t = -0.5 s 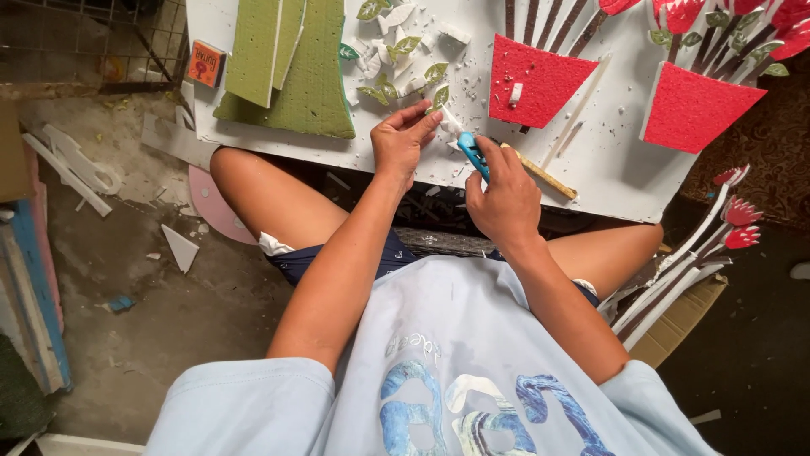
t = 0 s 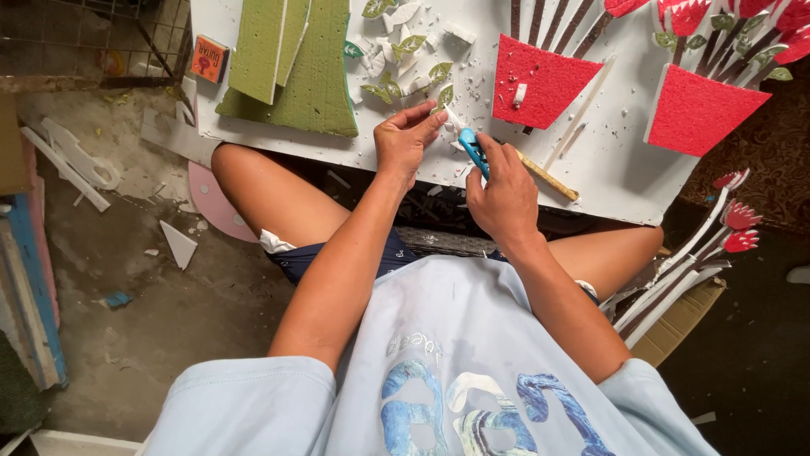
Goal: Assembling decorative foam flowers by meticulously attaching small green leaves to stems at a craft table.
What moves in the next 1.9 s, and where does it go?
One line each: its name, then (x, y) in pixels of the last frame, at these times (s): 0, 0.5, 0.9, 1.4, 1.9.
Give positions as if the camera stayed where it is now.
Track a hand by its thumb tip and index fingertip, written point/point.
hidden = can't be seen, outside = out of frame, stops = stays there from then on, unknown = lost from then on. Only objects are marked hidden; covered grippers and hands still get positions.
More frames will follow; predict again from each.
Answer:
blue utility knife: (472, 148) (474, 146) (471, 142) (490, 125) (473, 89)
right hand: (479, 174)/(479, 136) (480, 172)/(480, 135) (478, 167)/(477, 131) (471, 140)/(488, 109) (462, 118)/(464, 96)

